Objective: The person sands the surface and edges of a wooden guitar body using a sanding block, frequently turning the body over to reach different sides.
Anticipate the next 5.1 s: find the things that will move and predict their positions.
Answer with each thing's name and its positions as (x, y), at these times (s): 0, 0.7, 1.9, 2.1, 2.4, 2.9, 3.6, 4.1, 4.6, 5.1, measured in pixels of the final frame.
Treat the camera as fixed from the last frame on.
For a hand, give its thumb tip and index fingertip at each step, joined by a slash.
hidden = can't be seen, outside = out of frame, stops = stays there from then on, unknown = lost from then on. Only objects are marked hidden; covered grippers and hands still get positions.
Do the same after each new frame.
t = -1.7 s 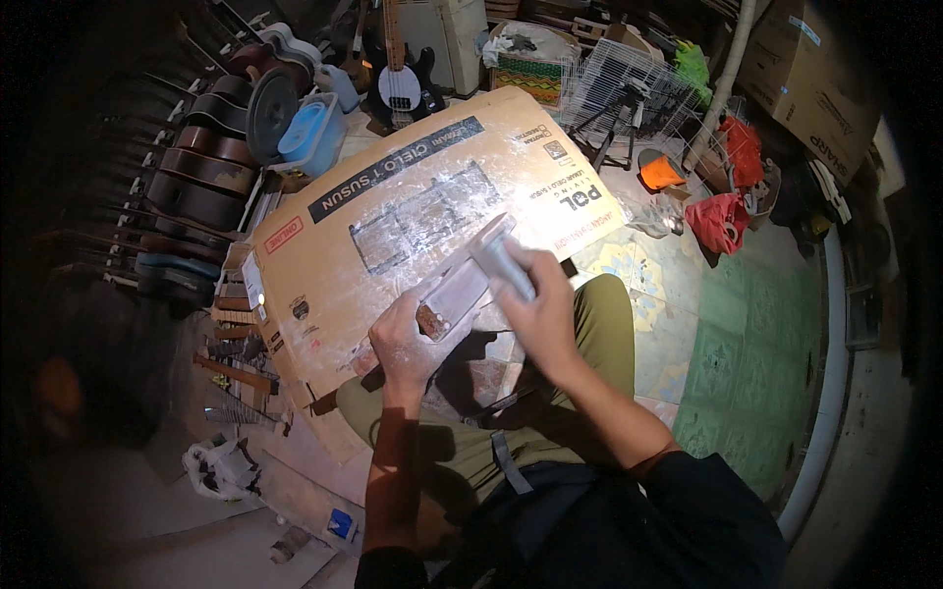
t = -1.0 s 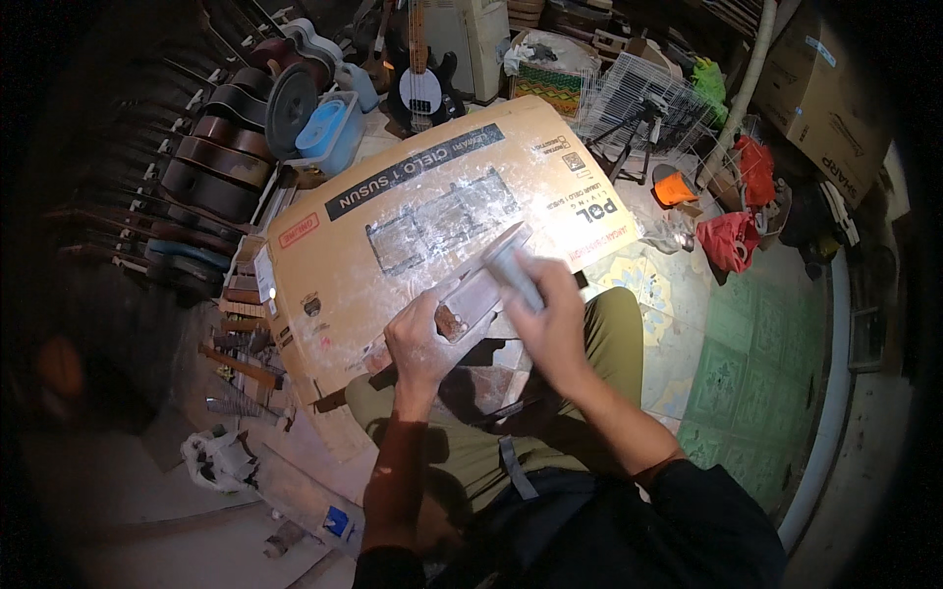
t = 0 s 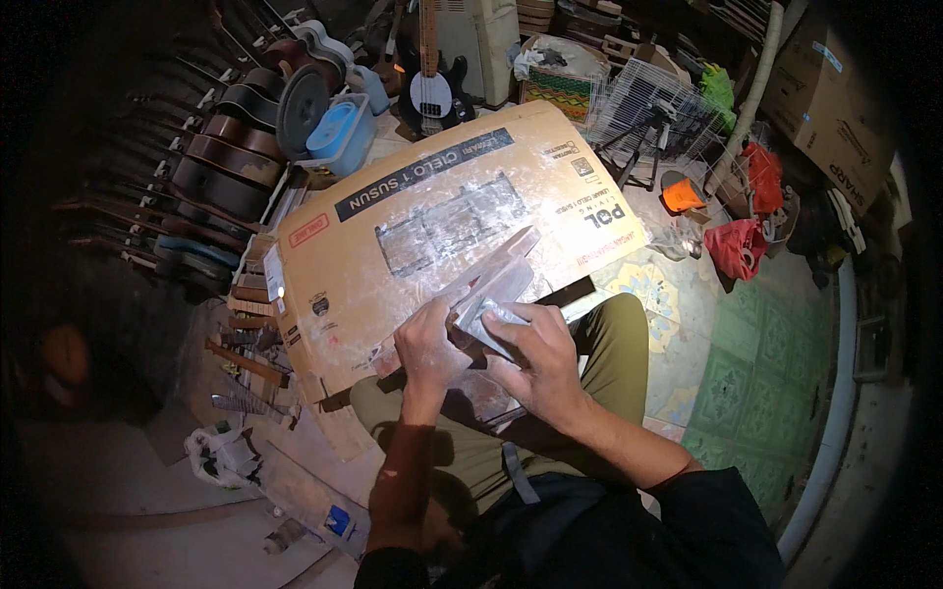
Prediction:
wooden guitar body: (486, 292) (488, 290) (490, 290) (486, 285) (481, 283) (476, 280) (481, 294) (473, 295) (481, 287) (455, 246)
gray sanding block: (495, 325) (496, 322) (532, 291) (526, 291) (536, 274) (529, 258) (522, 266) (509, 284) (544, 259) (529, 353)
left hand: (487, 321)/(458, 292) (486, 318)/(456, 290) (481, 327)/(448, 297) (472, 326)/(437, 297) (461, 324)/(428, 296) (470, 312)/(435, 284) (483, 311)/(458, 282) (483, 311)/(454, 284) (481, 314)/(444, 283) (417, 241)/(387, 210)
right hand: (506, 336)/(508, 295) (492, 353)/(497, 310) (522, 304)/(530, 273) (520, 309)/(527, 275) (528, 288)/(531, 258) (522, 277)/(528, 241) (516, 287)/(524, 249) (509, 304)/(517, 264) (550, 263)/(547, 255) (530, 347)/(523, 339)

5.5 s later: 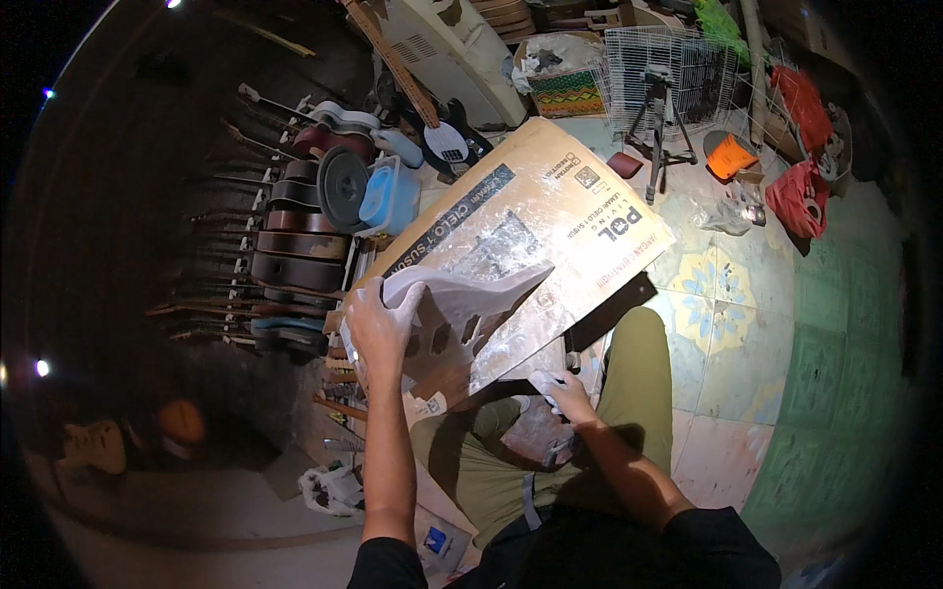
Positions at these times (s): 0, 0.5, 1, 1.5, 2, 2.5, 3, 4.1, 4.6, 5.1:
wooden guitar body: (454, 309) (437, 307) (440, 308) (449, 326) (443, 318) (401, 342) (413, 354) (440, 337) (442, 336) (437, 344)
gray sanding block: (547, 386) (546, 384) (544, 370) (495, 302) (562, 378) (578, 381) (554, 356) (559, 361) (560, 361) (565, 370)
left hand: (414, 288)/(381, 282) (365, 300)/(355, 286) (395, 304)/(367, 297) (430, 340)/(392, 321) (411, 320)/(391, 298) (373, 348)/(346, 335) (455, 346)/(384, 357) (507, 348)/(427, 354) (507, 348)/(427, 355) (455, 364)/(402, 361)
right hand: (542, 384)/(544, 377) (541, 382)/(542, 374) (542, 373)/(544, 362) (488, 309)/(501, 289) (560, 370)/(560, 358) (575, 376)/(575, 366) (552, 358)/(556, 338) (553, 368)/(558, 348) (556, 368)/(559, 348) (559, 371)/(563, 355)

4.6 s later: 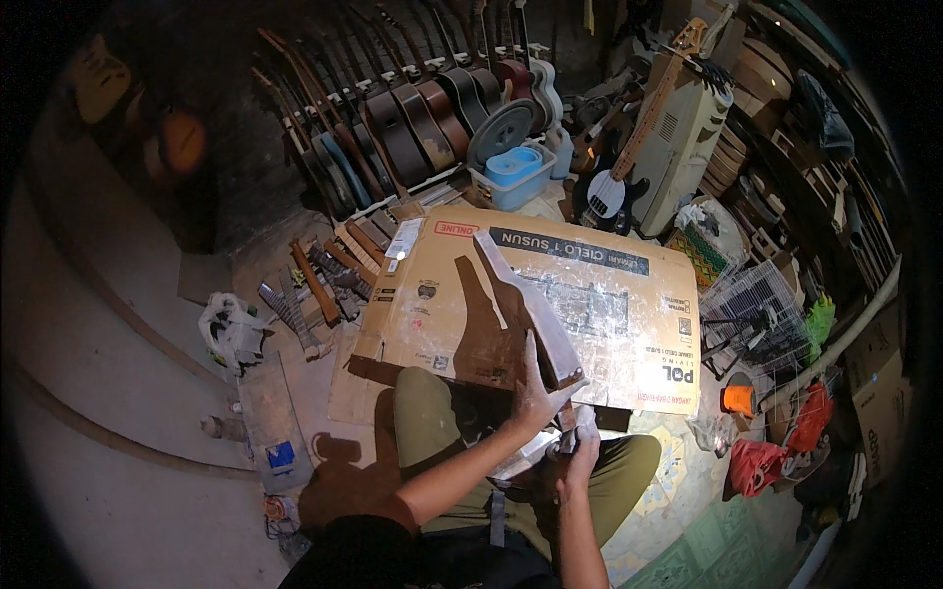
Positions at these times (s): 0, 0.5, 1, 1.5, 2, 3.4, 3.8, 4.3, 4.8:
wooden guitar body: (530, 327) (528, 329) (520, 325) (519, 341) (513, 354) (508, 353) (521, 355) (549, 320) (558, 318)
gray sanding block: (584, 423) (578, 430) (557, 429) (570, 439) (545, 449) (536, 448) (576, 413) (599, 395) (593, 340)
left hand: (582, 385)/(524, 332) (562, 366)/(512, 320) (527, 316)/(496, 275) (526, 332)/(504, 316) (490, 333)/(479, 321) (479, 319)/(480, 307) (519, 347)/(529, 331) (539, 328)/(534, 292) (556, 335)/(551, 298)
right hand: (582, 426)/(586, 413) (579, 429)/(582, 419) (566, 420)/(567, 414) (574, 437)/(580, 431) (552, 443)/(554, 438) (540, 444)/(545, 438) (588, 407)/(586, 402) (600, 395)/(609, 382) (588, 353)/(609, 322)

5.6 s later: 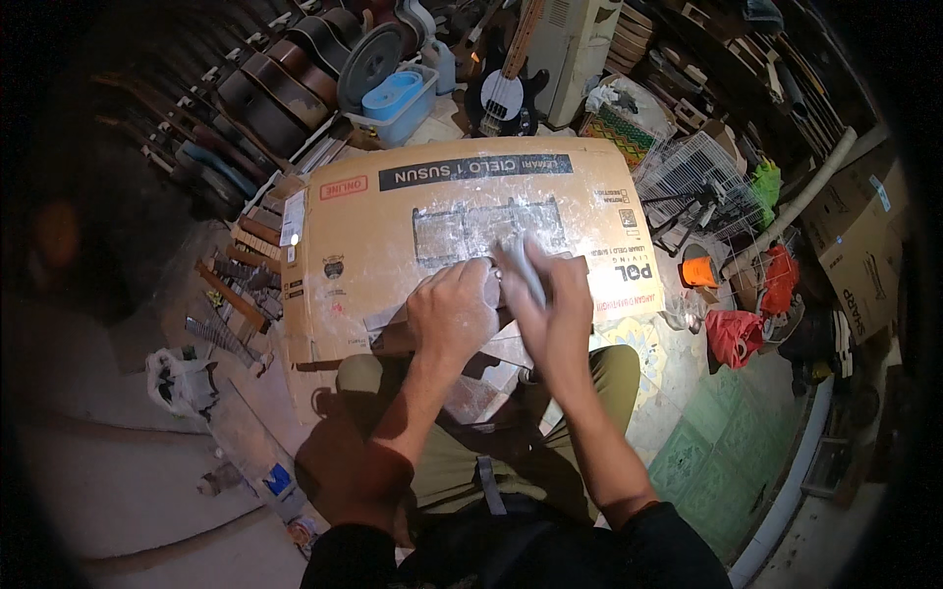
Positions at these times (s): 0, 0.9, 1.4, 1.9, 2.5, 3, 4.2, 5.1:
gray sanding block: (522, 269) (508, 275) (514, 280) (517, 277) (501, 293) (547, 237) (513, 318) (518, 284)
left hand: (485, 281)/(486, 271) (477, 281)/(461, 223) (479, 281)/(461, 223) (480, 287)/(467, 229) (481, 286)/(457, 224) (499, 301)/(468, 226) (483, 287)/(481, 273) (482, 283)/(479, 279)
right hand: (512, 295)/(530, 260) (503, 302)/(516, 260) (503, 300)/(520, 262) (512, 312)/(526, 273) (503, 312)/(521, 273) (536, 256)/(550, 224) (507, 312)/(526, 278) (511, 301)/(532, 268)

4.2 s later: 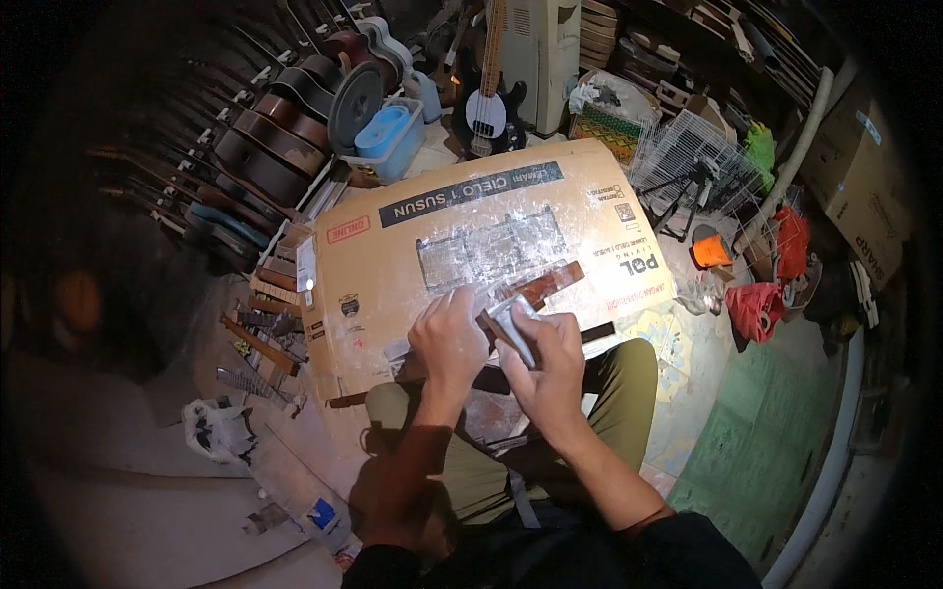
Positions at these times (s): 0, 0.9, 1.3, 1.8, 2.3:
gray sanding block: (513, 330) (513, 296) (515, 271) (506, 272) (504, 262)
right hand: (507, 325)/(520, 290) (509, 314)/(524, 280) (510, 295)/(522, 260) (501, 304)/(514, 267) (496, 292)/(508, 253)

